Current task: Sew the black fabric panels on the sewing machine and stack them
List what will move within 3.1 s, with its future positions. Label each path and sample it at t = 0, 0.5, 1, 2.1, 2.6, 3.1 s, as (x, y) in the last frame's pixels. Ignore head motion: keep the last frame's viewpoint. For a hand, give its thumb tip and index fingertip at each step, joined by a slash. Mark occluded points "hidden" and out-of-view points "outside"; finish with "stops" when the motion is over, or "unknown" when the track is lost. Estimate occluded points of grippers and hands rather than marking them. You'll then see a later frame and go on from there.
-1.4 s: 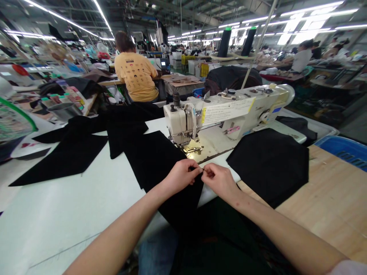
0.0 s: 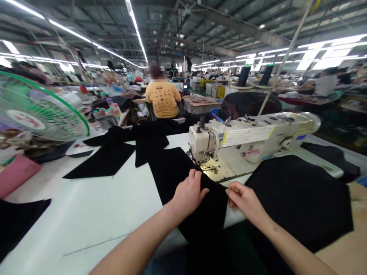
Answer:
black fabric panel: (188, 196) (178, 206) (177, 208) (161, 151) stops
black fabric panel: (301, 197) (301, 197) (301, 197) (301, 197) (299, 185) (310, 193)
left hand: (206, 190)/(202, 179) (186, 170)/(187, 167) (188, 171)/(186, 172) (159, 166)/(168, 157) unknown
right hand: (224, 191)/(227, 195) (214, 211)/(216, 215) (218, 216)/(220, 218) (214, 204)/(211, 209) (265, 201)/(261, 199) (264, 196)/(269, 201)

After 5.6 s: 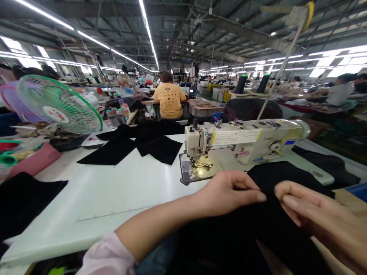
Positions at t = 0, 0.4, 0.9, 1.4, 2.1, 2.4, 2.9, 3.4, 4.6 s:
black fabric panel: (261, 229) (200, 210) (192, 216) (186, 220) (190, 195) (193, 198) (191, 195) (193, 194) (170, 202)
left hand: (280, 204)/(264, 201) (185, 146)/(177, 150) unknown
right hand: (291, 201)/(278, 207) (222, 214)/(218, 210) unknown

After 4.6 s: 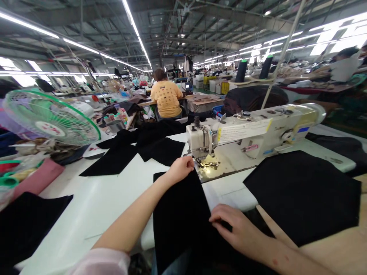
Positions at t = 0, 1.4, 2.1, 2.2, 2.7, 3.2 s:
black fabric panel: (181, 214) (182, 179) (176, 156) (176, 156) (170, 170) (173, 175)
left hand: (191, 169)/(191, 168) (203, 205)/(211, 198) (194, 169)/(200, 167) (195, 168)/(200, 166) (192, 181)/(193, 172) (190, 162)/(190, 153)
right hand: (217, 224)/(212, 228) (218, 201)/(208, 198) (207, 174)/(201, 172) (208, 177)/(201, 174) (205, 182)/(199, 178) (199, 187)/(193, 184)

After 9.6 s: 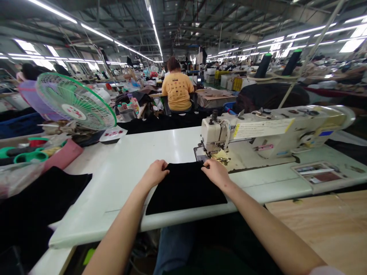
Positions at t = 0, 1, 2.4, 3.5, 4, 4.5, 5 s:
black fabric panel: (186, 187) (199, 196) (216, 192) (202, 185) (203, 183) (199, 162) (192, 147)
left hand: (167, 171)/(166, 170) (174, 170)/(172, 170) (169, 172)/(157, 175) (205, 157)/(205, 155) (213, 174)/(213, 171) (214, 186)/(219, 184) (206, 162)/(210, 163)
right hand: (203, 168)/(204, 170) (234, 170)/(233, 167) (233, 170)/(238, 165) (230, 203)/(225, 206) (235, 206)/(223, 203) (224, 184)/(215, 182) (216, 166)/(210, 164)

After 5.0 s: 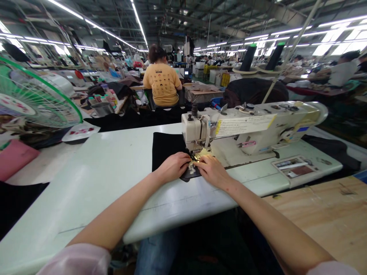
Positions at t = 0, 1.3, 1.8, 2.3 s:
black fabric panel: (169, 150) (97, 203) (97, 203) hidden
left hand: (189, 164)/(194, 164) outside unknown

